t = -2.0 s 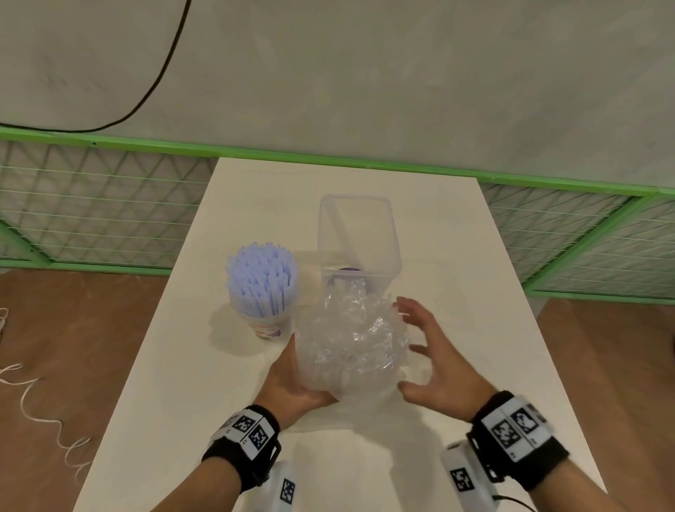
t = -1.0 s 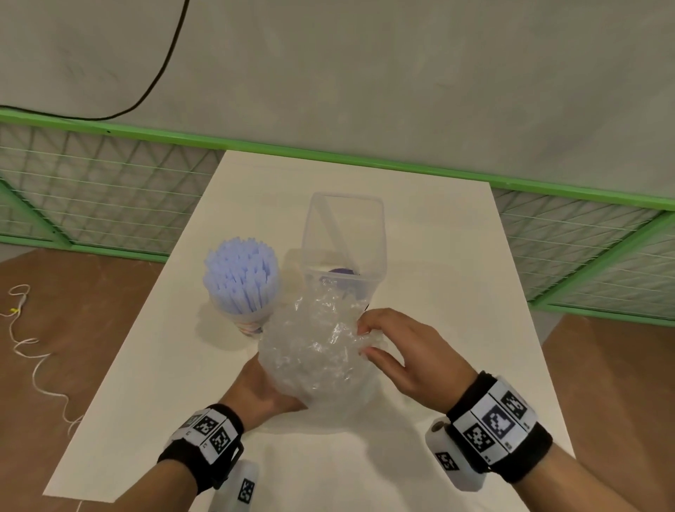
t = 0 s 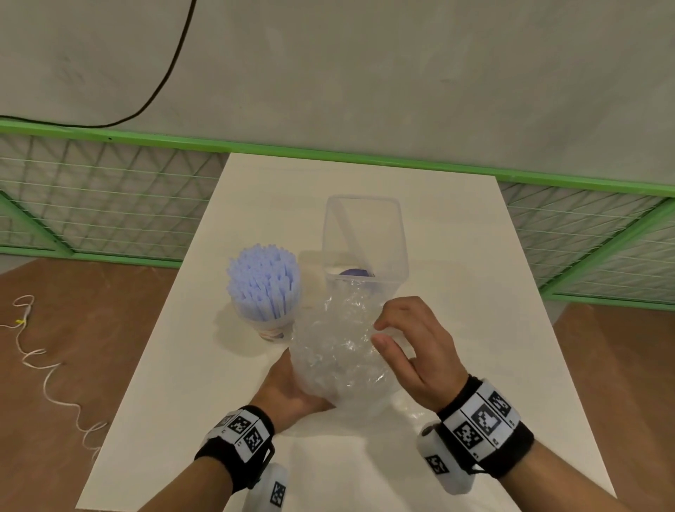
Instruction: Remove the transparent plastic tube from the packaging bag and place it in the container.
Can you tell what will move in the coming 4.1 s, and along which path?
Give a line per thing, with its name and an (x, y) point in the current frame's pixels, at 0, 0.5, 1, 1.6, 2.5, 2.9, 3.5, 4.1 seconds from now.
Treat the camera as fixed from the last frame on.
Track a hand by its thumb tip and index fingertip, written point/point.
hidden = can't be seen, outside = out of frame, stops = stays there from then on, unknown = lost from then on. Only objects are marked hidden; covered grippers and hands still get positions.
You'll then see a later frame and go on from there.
bunch of transparent plastic tubes: (384, 350) (423, 305) (415, 145) (359, 240) hidden hidden hidden hidden
bunch of transparent plastic tubes: hidden hidden hidden hidden hidden (382, 322) (399, 282) (385, 210)
right hand: (379, 328)/(376, 321) (425, 229)/(437, 225) (435, 28)/(455, 23) (401, 237)/(370, 228) (377, 315)/(369, 287) (374, 307)/(370, 291) (393, 231)/(408, 202) (382, 143)/(394, 132)

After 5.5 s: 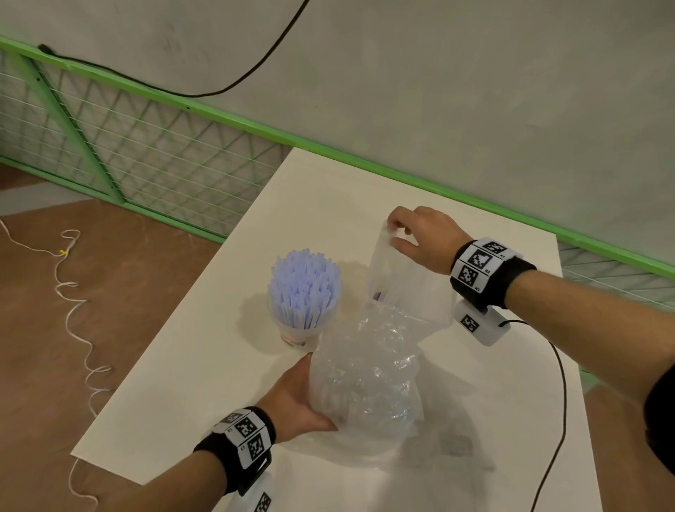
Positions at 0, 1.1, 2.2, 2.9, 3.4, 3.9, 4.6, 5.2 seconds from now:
clear plastic bag of transparent tubes: (365, 380) (365, 379) (357, 385) stops
bunch of transparent plastic tubes: hidden hidden hidden (411, 389) (409, 382) (432, 368) (480, 321) (420, 265)
left hand: (349, 424)/(341, 362) (350, 428)/(341, 361) (341, 434)/(336, 369) (339, 440)/(336, 376) (335, 435)/(332, 375) (338, 436)/(333, 373) (341, 434)/(336, 373) (339, 430)/(334, 372)
right hand: (392, 239)/(393, 230) (410, 282)/(406, 208) (412, 400)/(397, 332) (398, 371)/(402, 358) (405, 349)/(404, 328) (435, 315)/(449, 295) (533, 227)/(542, 211) (426, 208)/(429, 197)

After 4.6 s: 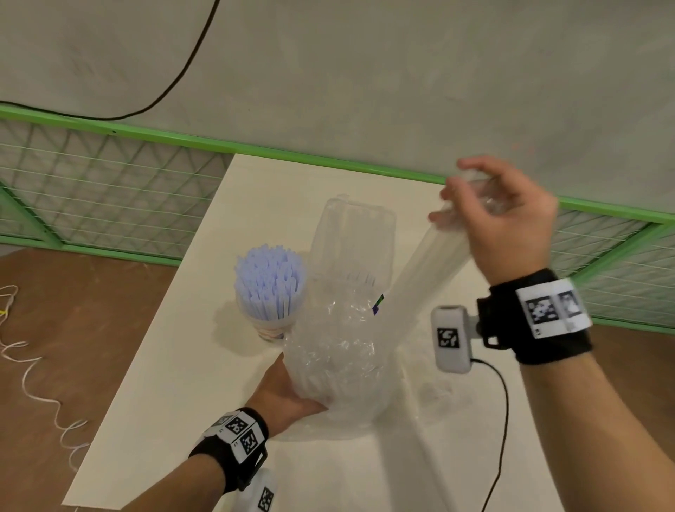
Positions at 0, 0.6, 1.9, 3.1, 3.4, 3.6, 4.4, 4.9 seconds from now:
bunch of transparent plastic tubes: (427, 269) (373, 239) hidden hidden hidden hidden hidden hidden
bunch of transparent plastic tubes: hidden hidden hidden hidden (383, 355) (386, 351) (514, 166) (358, 250)
right hand: (451, 179)/(456, 165) (367, 185)/(369, 175) (382, 209)/(358, 191) (375, 349)/(371, 332) (374, 342)/(383, 324) (381, 328)/(379, 312) (596, 54)/(605, 50) (360, 216)/(350, 196)

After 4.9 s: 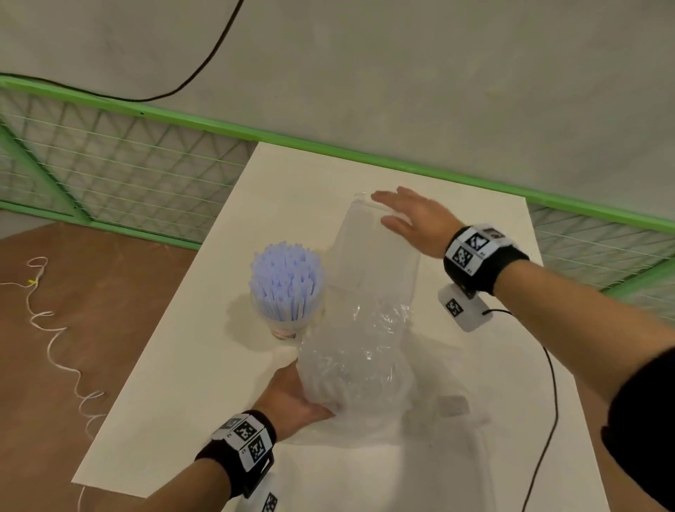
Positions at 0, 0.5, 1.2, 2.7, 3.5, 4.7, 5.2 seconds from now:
bunch of transparent plastic tubes: hidden hidden hidden hidden (385, 357) (512, 188) (374, 249)
left hand: (345, 416)/(338, 359) (345, 412)/(333, 362) (346, 409)/(333, 358) (346, 436)/(321, 350) (345, 414)/(326, 353) (346, 411)/(322, 351) (349, 408)/(322, 341)
right hand: (384, 217)/(375, 195) (356, 238)/(364, 198) (356, 217)/(355, 192) (381, 348)/(381, 327) (380, 327)/(378, 320) (586, 68)/(610, 41) (374, 203)/(367, 187)

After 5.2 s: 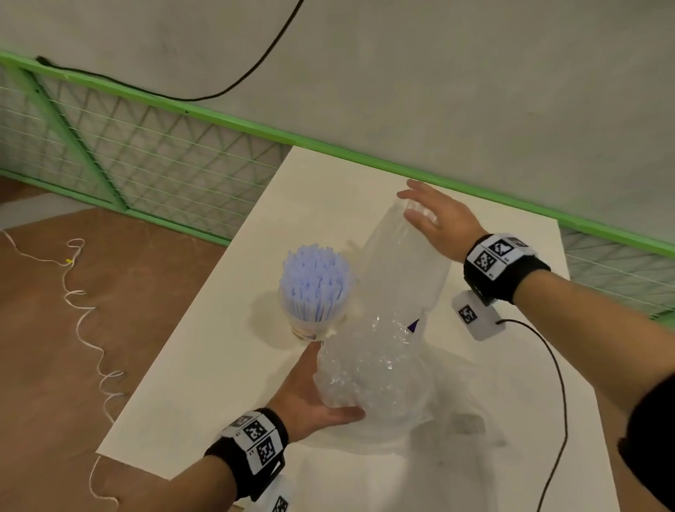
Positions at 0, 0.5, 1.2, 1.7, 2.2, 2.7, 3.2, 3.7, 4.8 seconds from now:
bunch of transparent plastic tubes: hidden hidden hidden hidden hidden (400, 365) (404, 361) (438, 335) (508, 189)
left hand: (365, 413)/(343, 344) (362, 414)/(343, 347) (366, 412)/(344, 344) (362, 417)/(345, 359) (365, 424)/(346, 356) (365, 433)/(345, 360) (361, 417)/(346, 358) (360, 416)/(344, 355) (365, 411)/(346, 351)
right hand: (406, 213)/(400, 197) (392, 237)/(383, 195) (392, 232)/(388, 199) (449, 319)/(417, 285) (395, 359)/(390, 333) (386, 361)/(380, 335) (385, 333)/(393, 323) (456, 269)/(467, 276) (589, 118)/(605, 132)

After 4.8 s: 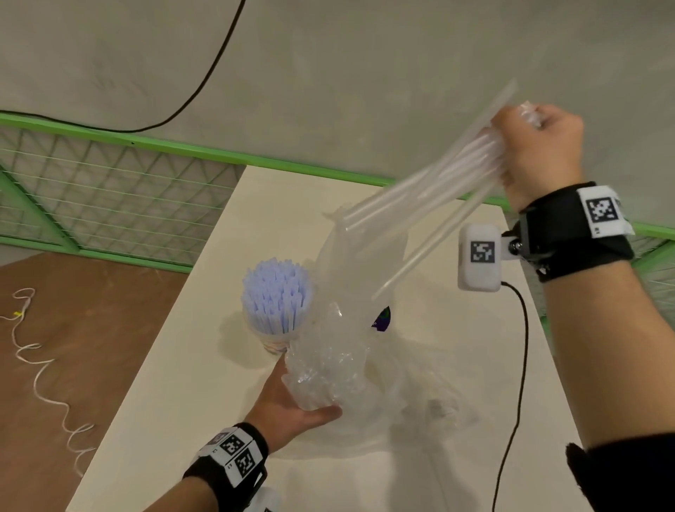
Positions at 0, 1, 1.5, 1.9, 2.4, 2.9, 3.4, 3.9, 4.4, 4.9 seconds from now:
bunch of transparent plastic tubes: (438, 185) (357, 260) hidden hidden hidden hidden hidden hidden hidden hidden
right hand: (492, 117)/(505, 127) (342, 241)/(338, 199) (357, 234)/(362, 235) (360, 232)/(345, 198) (344, 243)/(349, 221) (344, 245)/(331, 216) (394, 454)/(389, 355) (361, 366)/(367, 330) (360, 347)/(368, 347) (370, 335)/(376, 335)

